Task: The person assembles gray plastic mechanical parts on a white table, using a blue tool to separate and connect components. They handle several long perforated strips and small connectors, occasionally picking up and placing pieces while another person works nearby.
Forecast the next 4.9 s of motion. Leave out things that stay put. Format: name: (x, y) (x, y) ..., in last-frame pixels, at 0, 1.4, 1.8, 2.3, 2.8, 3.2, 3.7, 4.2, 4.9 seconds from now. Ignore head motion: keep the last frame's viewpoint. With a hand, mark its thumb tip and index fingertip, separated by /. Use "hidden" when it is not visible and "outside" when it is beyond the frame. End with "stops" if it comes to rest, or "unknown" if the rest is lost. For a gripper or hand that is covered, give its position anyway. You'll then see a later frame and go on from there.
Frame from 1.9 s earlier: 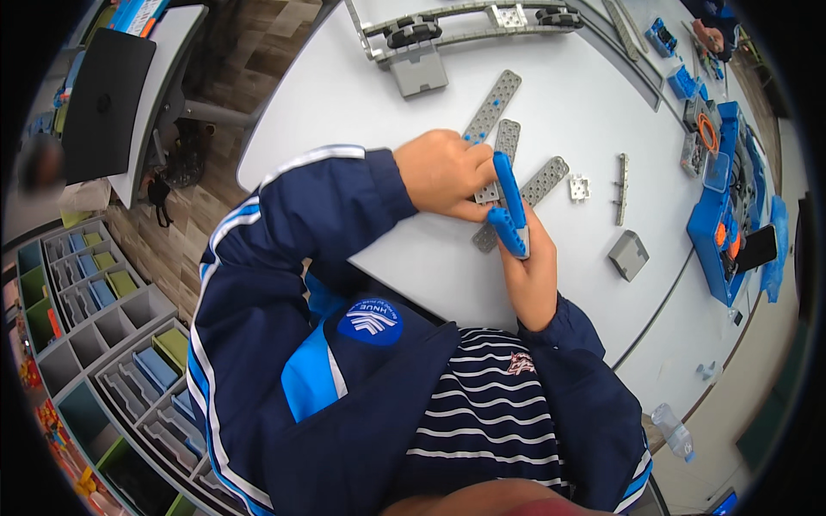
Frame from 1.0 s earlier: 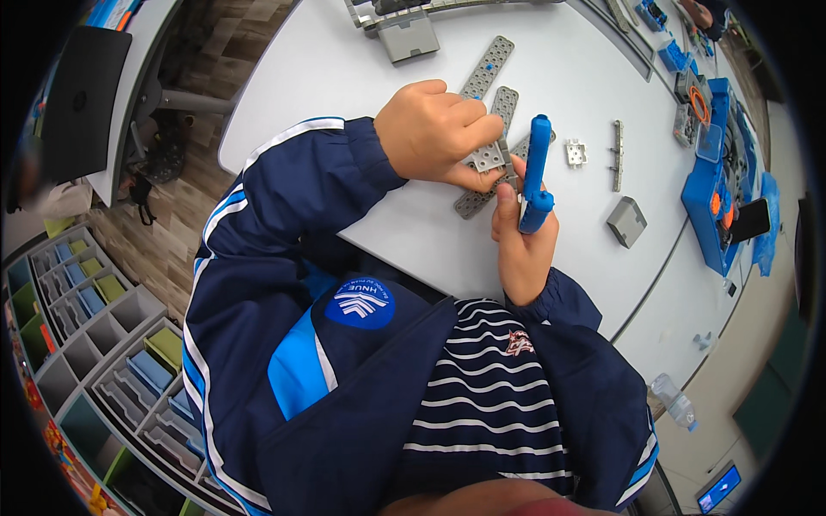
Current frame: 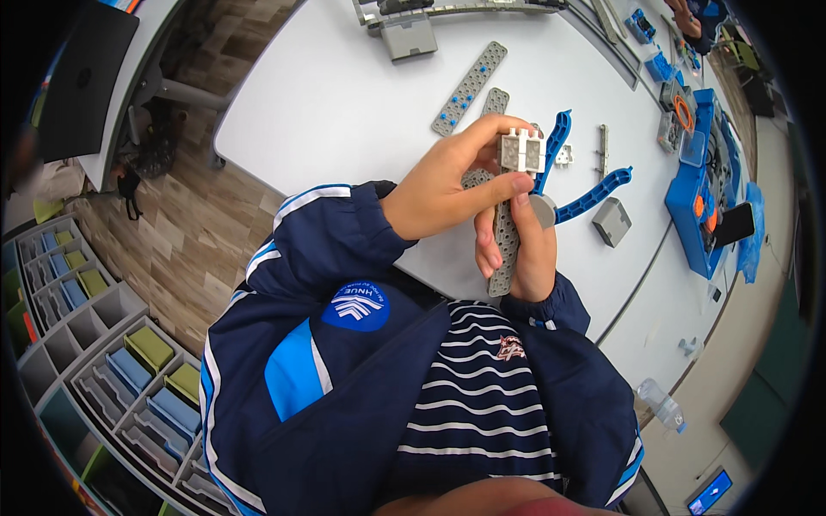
blue pliers tool: (558, 193) (536, 193) (521, 191) (503, 191) (514, 187) (495, 198) (500, 193) (502, 192) (505, 200)
long gray perforated strip: (505, 232) (418, 196) (410, 196) (398, 197) (397, 195) (395, 193) (396, 190) (398, 187) (396, 168)
white corner connector: (514, 151) (478, 132) (469, 136) (457, 140) (459, 136) (459, 135) (458, 133) (459, 131) (465, 127)
white corner connector: (532, 151) (490, 120) (483, 125) (469, 131) (470, 129) (470, 127) (469, 126) (469, 124) (451, 113)
small gray square plate: (521, 152) (483, 124) (475, 129) (463, 136) (464, 132) (464, 131) (463, 129) (464, 127) (457, 117)
left hand: (527, 186)/(536, 134) (479, 153)/(500, 126) (472, 154)/(494, 134) (459, 157)/(477, 135) (464, 153)/(480, 136) (462, 157)/(479, 138) (463, 153)/(483, 139) (466, 152)/(485, 138) (457, 140)/(490, 141)
right hand: (526, 183)/(483, 197) (526, 213)/(529, 184) (515, 210)/(515, 174) (502, 206)/(500, 171) (502, 204)/(491, 188) (499, 210)/(497, 169) (495, 201)/(498, 172) (497, 203)/(499, 166) (496, 225)/(506, 167)

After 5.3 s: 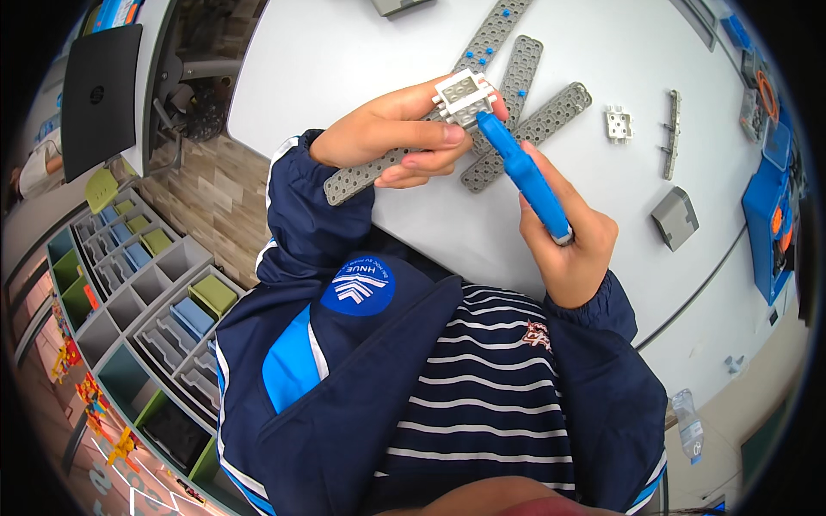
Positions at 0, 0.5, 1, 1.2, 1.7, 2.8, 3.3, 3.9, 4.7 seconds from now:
blue pliers tool: (533, 184) (533, 184) (532, 187) (531, 188) (547, 173) (579, 194) (574, 188) (568, 184) (556, 191)
long gray perforated strip: (391, 160) (392, 157) (387, 164) (389, 165) (409, 166) (489, 108) (489, 128) (493, 113) (468, 137)
white corner connector: (469, 106) (464, 103) (463, 110) (466, 110) (477, 274) stops
white corner connector: (456, 84) (449, 81) (449, 88) (452, 90) (485, 91) (536, 87) (546, 103) (544, 108) (534, 128)
small gray square plate: (461, 93) (454, 90) (454, 98) (457, 99) hidden (481, 137) stops
left hand: (463, 130)/(499, 116) (455, 123)/(499, 106) (463, 139)/(500, 114) (465, 139)/(499, 117) (489, 127)/(514, 104) (510, 116)/(504, 62) (515, 129)/(531, 81) (510, 132)/(534, 92) (519, 199)/(516, 116)
right hand: (526, 218)/(528, 145) (534, 202)/(533, 147) (530, 205)/(527, 149) (530, 209)/(527, 150) (541, 197)/(549, 137) (548, 211)/(524, 193) (573, 202)/(530, 213) (571, 205)/(530, 219) (568, 211)/(533, 242)

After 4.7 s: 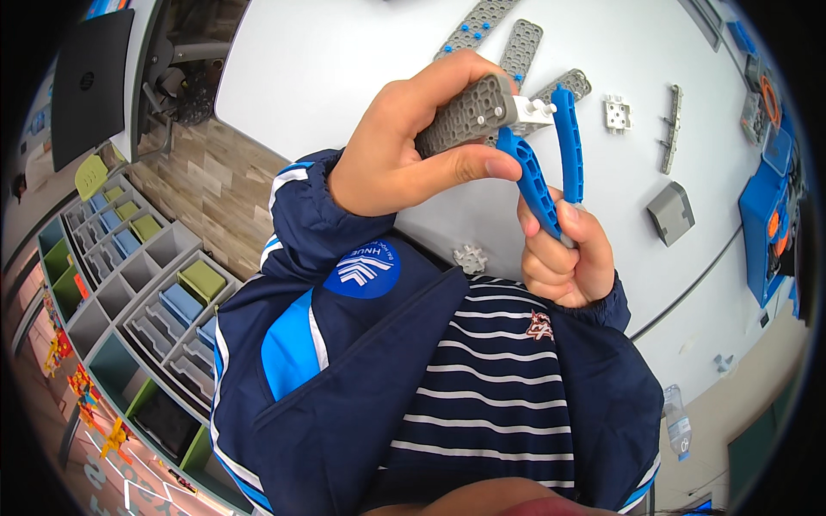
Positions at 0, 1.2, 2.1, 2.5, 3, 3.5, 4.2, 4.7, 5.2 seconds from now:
blue pliers tool: (552, 178) (624, 151) (670, 182) (662, 175) (638, 197) (609, 185) hidden outside (681, 1)
long gray perforated strip: (462, 119) (379, 73) (369, 71) stops
white corner connector: (471, 258) (471, 258) (483, 261) (541, 155) stops
white corner connector: (532, 112) (396, 107) stops
long gray strip with blue pins: (476, 25) (476, 25) (476, 25) (476, 25) (479, 19) (488, 37) (499, 27) outside (499, 43)
thin gray beam with pegs: (671, 129) (671, 129) (668, 113) (644, 110) stops
left hand: (514, 184)/(514, 98) (395, 51)/(371, 7) (482, 252)/(529, 245) (523, 119)/(556, 77) (461, 73)/(461, 37) (438, 77)/(448, 43) (464, 58)/(481, 51) (464, 53)/(492, 37) (483, 69)/(474, 38)
right hand: (564, 199)/(527, 229) (604, 157)/(623, 141) (666, 161)/(678, 172) (649, 153)/(665, 165) (617, 148)/(624, 152) (579, 154)/(602, 153) unknown

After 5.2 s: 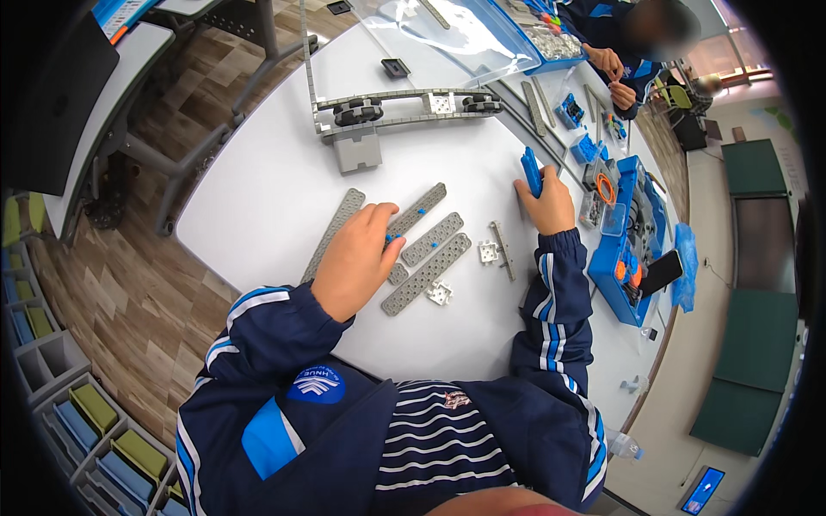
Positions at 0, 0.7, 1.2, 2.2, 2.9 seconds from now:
blue pliers tool: (532, 173) (544, 185) (556, 199) stops
gray wheeled frame assembly: (394, 112) (389, 113) (542, 172) (563, 178) (592, 117)
blue parts box with clear lid: (478, 39) (478, 39) (477, 23) (459, 30) (386, 51)
left hand: (402, 238)/(397, 215) (322, 73)/(332, 81) (375, 21)/(355, 29) (316, 6)/outside (194, 67)/(199, 43)
right hand: (515, 184)/(540, 180) (445, 126)/(443, 91) (571, 224)/(594, 199) (575, 243)/(600, 229) (607, 176)/(631, 166)

